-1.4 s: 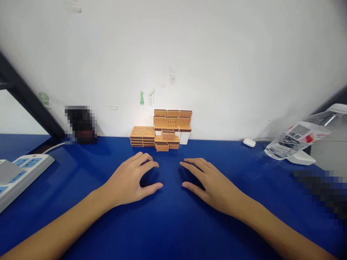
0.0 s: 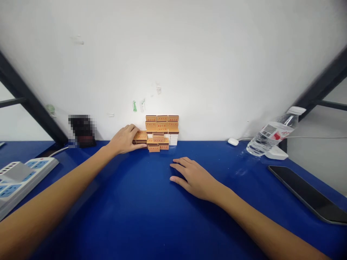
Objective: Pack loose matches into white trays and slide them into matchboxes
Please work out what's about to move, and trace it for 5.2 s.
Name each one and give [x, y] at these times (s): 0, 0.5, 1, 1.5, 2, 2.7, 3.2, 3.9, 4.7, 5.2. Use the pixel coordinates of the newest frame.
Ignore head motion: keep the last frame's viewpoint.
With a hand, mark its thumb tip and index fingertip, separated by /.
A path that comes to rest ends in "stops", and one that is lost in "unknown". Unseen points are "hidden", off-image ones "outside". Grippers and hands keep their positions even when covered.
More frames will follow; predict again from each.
orange matchbox sleeve: hidden hidden hidden hidden hidden [161, 169] [157, 170] [159, 170] [167, 162] [160, 157]
orange matchbox sleeve: hidden hidden hidden hidden hidden [164, 178] [164, 183] [164, 183] [175, 190] [175, 190]
orange matchbox: hidden hidden hidden hidden hidden hidden [147, 180] [150, 182] [155, 197] [155, 197]
left hand: [147, 146]/[141, 133] [148, 148]/[141, 135] [150, 148]/[144, 134] [149, 150]/[144, 134] [148, 149]/[142, 137] [171, 200]/[161, 170] [160, 199]/[161, 163] [164, 198]/[165, 164] [171, 184]/[161, 169] [162, 165]/[161, 152]
right hand: [171, 178]/[170, 166] [172, 177]/[170, 166] [171, 177]/[170, 166] [172, 178]/[170, 166] [172, 178]/[169, 167] [173, 172]/[171, 165] [167, 192]/[172, 180] [168, 193]/[171, 179] [171, 172]/[176, 163] [171, 159]/[173, 153]

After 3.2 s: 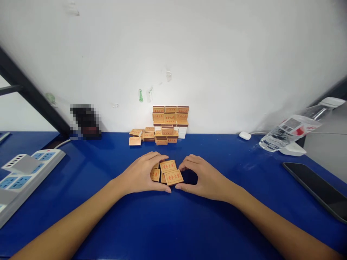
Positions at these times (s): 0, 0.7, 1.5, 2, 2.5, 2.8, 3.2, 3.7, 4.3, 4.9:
orange matchbox sleeve: [168, 166] [170, 166] [179, 157] [171, 152] [184, 149] [201, 140] [191, 134] stops
orange matchbox sleeve: [173, 177] [174, 177] [185, 185] stops
bunch of red-tipped matches: hidden hidden hidden hidden [164, 154] [162, 155] [162, 157] [160, 158] [165, 154] [165, 161]
orange matchbox: [156, 174] [159, 176] [164, 191] stops
left hand: [171, 194]/[170, 158] [175, 193]/[175, 158] [183, 180]/[172, 164] [172, 159]/[171, 146] [169, 159]/[166, 147] [166, 160]/[165, 148] [167, 162]/[167, 150] [166, 162]/[163, 150] [164, 155]/[164, 146] [160, 150]/[161, 149]
right hand: [178, 187]/[183, 175] [179, 188]/[182, 174] [183, 167]/[187, 158] [182, 154]/[184, 147] [188, 149]/[189, 154] [203, 140]/[204, 146] [190, 134]/[193, 138] [187, 136]/[192, 138] [170, 151]/[172, 151] [173, 153]/[169, 151]

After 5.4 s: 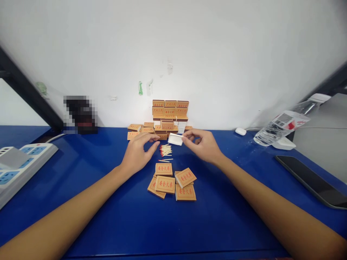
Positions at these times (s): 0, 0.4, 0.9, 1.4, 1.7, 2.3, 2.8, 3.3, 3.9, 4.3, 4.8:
orange matchbox sleeve: [185, 178] [185, 178] [185, 174] [169, 144] [169, 143] [187, 133] [200, 128] [198, 129] stops
white matchbox tray: [176, 139] [207, 142] stops
white matchbox tray: hidden hidden hidden hidden [159, 143] [162, 140] [163, 141] [163, 142] [167, 145] [169, 141] [168, 142]
bunch of red-tipped matches: hidden hidden hidden hidden hidden [162, 140] [163, 141] [163, 142] [167, 143] [169, 140] [168, 142]
left hand: [159, 142]/[160, 139] [159, 147]/[161, 146] [169, 153]/[168, 151] [166, 151]/[165, 140] [165, 151]/[163, 138] [165, 147]/[160, 136] [164, 148]/[161, 136] [165, 148]/[161, 137] [164, 144]/[169, 137] [166, 140]/[166, 141] [167, 147]/[168, 134]
right hand: [183, 139]/[182, 140] [212, 141]/[213, 143] [195, 183]/[186, 172] [177, 148]/[179, 138] [173, 145]/[171, 148] [191, 133]/[193, 137] [204, 127]/[206, 130] [202, 128]/[203, 128] [168, 146]/[177, 152] [169, 143]/[171, 148] [170, 138]/[172, 146]

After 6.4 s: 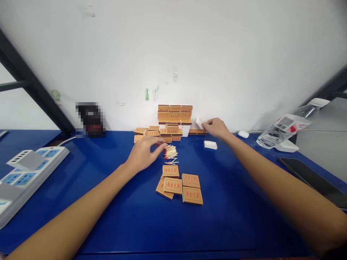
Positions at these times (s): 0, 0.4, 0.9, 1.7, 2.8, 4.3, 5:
orange matchbox sleeve: [191, 181] [191, 181] [191, 181] [191, 181] [169, 143] [194, 130] [194, 130]
white matchbox tray: [199, 123] [194, 130] [194, 129] hidden [221, 155] stops
left hand: [166, 145]/[166, 143] [165, 146]/[164, 145] [163, 147]/[164, 146] [169, 153]/[169, 152] [171, 151]/[169, 141] [168, 149]/[167, 138] [172, 151]/[169, 141]
right hand: [203, 126]/[204, 131] [197, 130]/[199, 133] [198, 132]/[198, 133] [204, 177]/[197, 166] [182, 142]/[182, 142] [196, 130]/[201, 133] [169, 147]/[174, 155]

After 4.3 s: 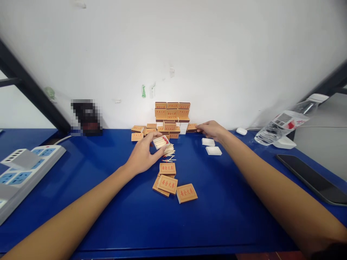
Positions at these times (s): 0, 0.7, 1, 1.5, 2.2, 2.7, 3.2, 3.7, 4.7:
orange matchbox sleeve: [187, 193] [187, 193] [187, 193] [187, 193] [187, 193] [187, 193] [187, 193] [187, 193] [170, 143]
white matchbox tray: [161, 142] [163, 143] [172, 142] [169, 143] [169, 140] [170, 141] [183, 131] [211, 141] hidden
bunch of red-tipped matches: [161, 142] [163, 143] [172, 142] [169, 143] [169, 148] stops
left hand: [165, 147]/[163, 136] [169, 149]/[165, 139] [169, 148]/[169, 141] [167, 145]/[168, 137] [164, 142]/[164, 138] [162, 143]/[165, 140] [162, 142]/[162, 136] [163, 144]/[164, 145] [170, 150]/[166, 140]
right hand: [193, 128]/[198, 131] [165, 146]/[170, 153] [170, 136]/[173, 145] [167, 138]/[170, 144] [171, 143]/[172, 142] [177, 142]/[171, 139] [185, 129]/[189, 136] [212, 138]/[217, 141] [179, 140]/[182, 137]

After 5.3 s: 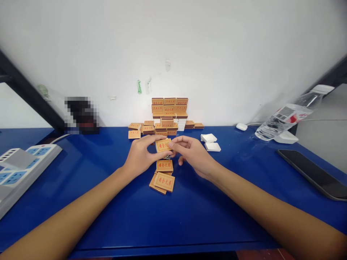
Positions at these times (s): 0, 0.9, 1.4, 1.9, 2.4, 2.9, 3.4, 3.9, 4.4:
orange matchbox sleeve: [164, 146] [169, 143] [200, 122] stops
white matchbox tray: hidden [156, 146] [157, 140] [157, 140] [159, 139] [174, 141] [173, 144] [177, 135] [178, 134]
bunch of red-tipped matches: hidden [156, 146] [157, 140] [157, 140] [159, 139] [174, 140] [173, 144] [177, 136] [177, 139]
left hand: [170, 152]/[166, 138] [169, 152]/[165, 136] [162, 145]/[160, 134] [162, 144]/[158, 133] [164, 144]/[160, 132] [170, 146]/[167, 134] [172, 148]/[171, 132] [176, 139]/[174, 130] [171, 135]/[175, 134]
right hand: [167, 144]/[171, 145] [172, 139]/[174, 145] [203, 121]/[204, 124] [201, 123]/[202, 125] [183, 128]/[183, 135] [169, 130]/[171, 140] [165, 132]/[169, 139] [178, 132]/[182, 140] [180, 137]/[180, 138]

